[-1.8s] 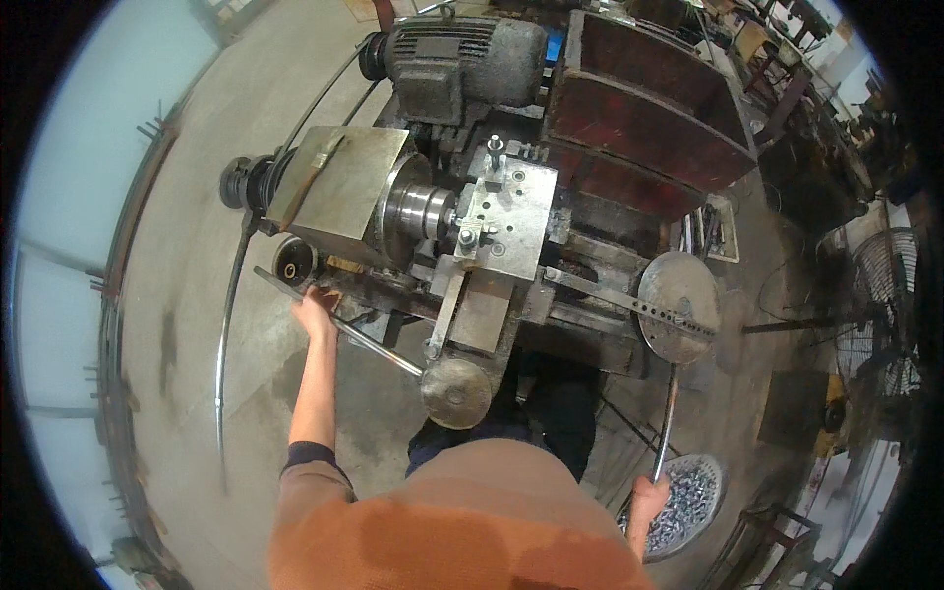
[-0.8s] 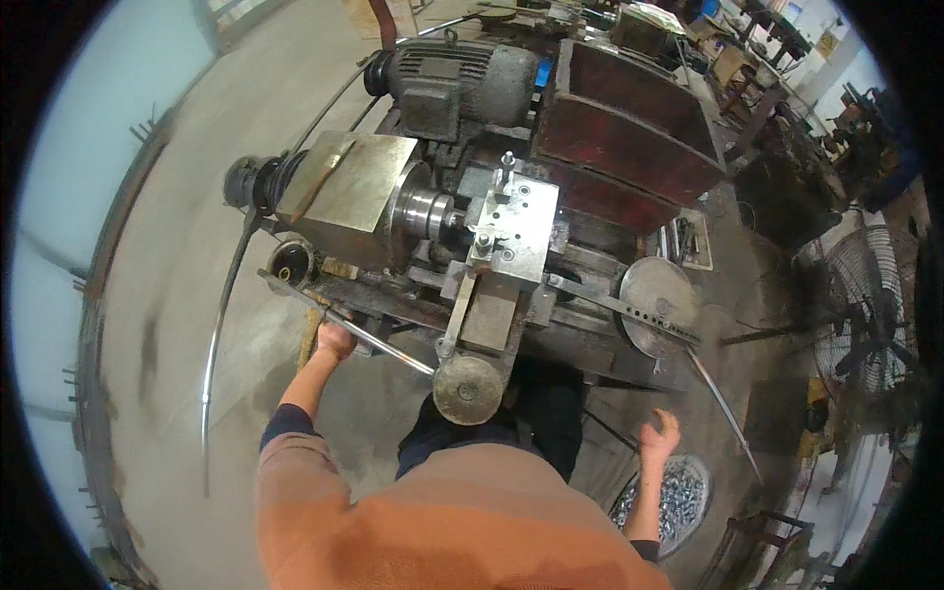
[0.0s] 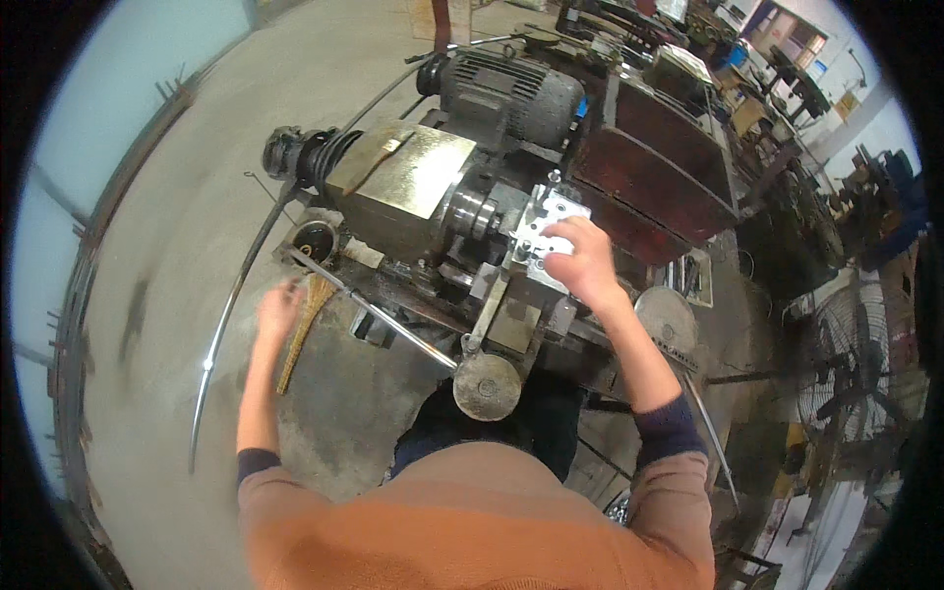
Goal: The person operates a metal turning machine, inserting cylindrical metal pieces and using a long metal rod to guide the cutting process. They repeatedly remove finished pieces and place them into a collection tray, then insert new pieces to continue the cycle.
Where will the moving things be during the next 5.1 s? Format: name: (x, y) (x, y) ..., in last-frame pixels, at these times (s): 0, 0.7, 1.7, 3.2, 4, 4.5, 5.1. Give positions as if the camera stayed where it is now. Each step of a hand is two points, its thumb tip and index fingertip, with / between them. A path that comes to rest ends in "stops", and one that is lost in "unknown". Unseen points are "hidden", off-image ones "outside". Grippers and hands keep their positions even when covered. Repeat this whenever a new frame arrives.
long curved steel clamping lever: (233, 295) (223, 317) (273, 316) stops
small hexagonal steel fitting: (499, 223) hidden (522, 299) (545, 340) (547, 336) (674, 196) hidden
left hand: (296, 295)/(289, 286) (218, 326)/(216, 340) (515, 297)/(514, 319) (530, 323)/(552, 353) (545, 323)/(547, 358) (357, 287)/(364, 276) (245, 185)/(246, 192)
right hand: (553, 257)/(547, 239) (496, 238)/(492, 232) (532, 343)/(526, 327) (552, 374)/(543, 354) (551, 371)/(538, 349) (674, 229)/(664, 208) (529, 197)/(528, 163)

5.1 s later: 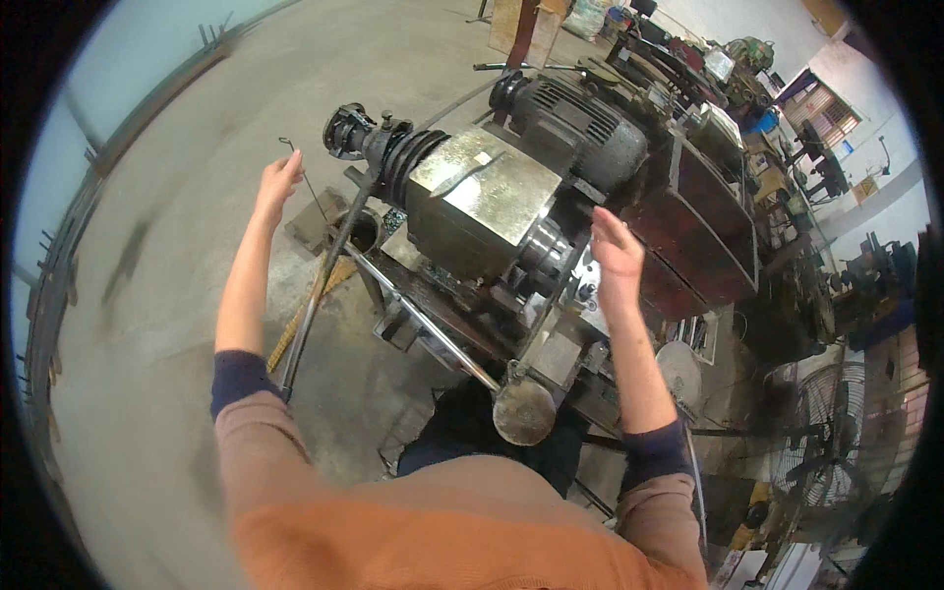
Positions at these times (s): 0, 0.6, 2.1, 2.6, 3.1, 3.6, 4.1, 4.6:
small hexagonal steel fitting: hidden hidden hidden hidden hidden (634, 503) (579, 414) (563, 320)
left hand: (304, 152)/(298, 159) (344, 104)/(353, 115) (315, 128)/(326, 125) (242, 232)/(242, 238) (287, 200)/(286, 188) (554, 382)/(558, 360) (577, 400)/(562, 422) (472, 349)/(477, 332)
right hand: (601, 242)/(605, 209) (568, 248)/(575, 224) (544, 235)/(560, 214) (645, 505)/(655, 498) (624, 529)/(627, 533) (631, 509)/(634, 501) (572, 457)/(574, 422) (571, 360)/(560, 340)

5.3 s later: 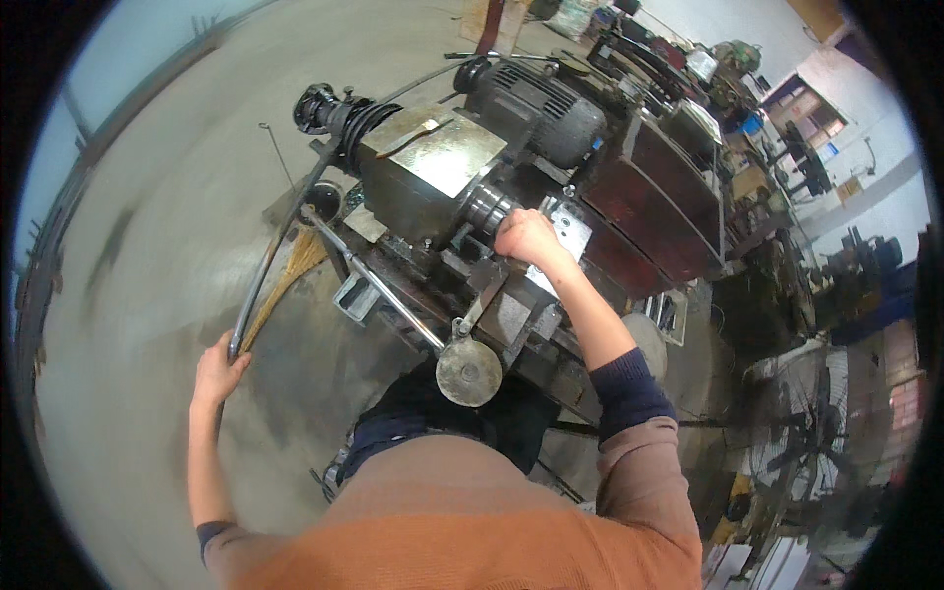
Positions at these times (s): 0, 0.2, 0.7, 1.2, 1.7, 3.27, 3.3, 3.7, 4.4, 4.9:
steel carriage feed lever on a large disc: (674, 470) (674, 470) (674, 470) (674, 470) (671, 462) (608, 463) (607, 463) (665, 458) (697, 472) (697, 472)
long curved steel clamping lever: (257, 283) (256, 281) (217, 225) (231, 229) stops
sliding steel tool block: (563, 239) (563, 239) (563, 239) (563, 239) (563, 239) (559, 243) (559, 243) (547, 249) (554, 244) (554, 244)
left hand: (243, 355)/(236, 335) (230, 360)/(229, 352) (166, 280)/(165, 277) (206, 263)/(206, 251) (334, 298)/(338, 290) (331, 241)/(322, 235) (331, 239)/(322, 233) (340, 238)/(336, 236) (356, 301)/(348, 302) (336, 285)/(328, 274)
right hand: (504, 242)/(504, 237) (503, 242)/(508, 239) (517, 250)/(522, 250) (524, 255)/(524, 244) (649, 428)/(650, 416) (577, 518)/(578, 516) (580, 518)/(582, 516) (663, 479)/(678, 473) (592, 458)/(597, 448) (578, 290)/(574, 269)

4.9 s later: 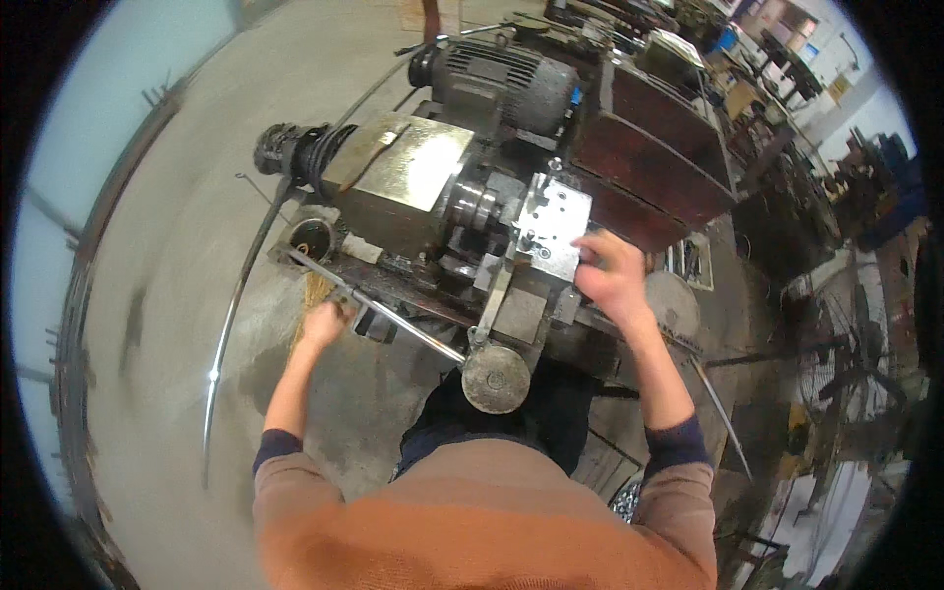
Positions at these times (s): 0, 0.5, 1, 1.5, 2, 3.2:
long curved steel clamping lever: (232, 305) (257, 302) (279, 288) (265, 296) (264, 251) (277, 292)
small hexagonal steel fitting: (500, 211) (571, 179) (643, 150) hidden hidden hidden
left hand: (351, 312)/(341, 303) (245, 340)/(248, 361) (285, 353)/(278, 367) (279, 321)/(279, 322) (269, 308)/(273, 307) (287, 333)/(280, 333)
right hand: (590, 271)/(581, 248) (497, 231)/(501, 223) (639, 170)/(639, 167) (672, 162)/(672, 150) (671, 488)/(674, 488) (562, 279)/(551, 256)

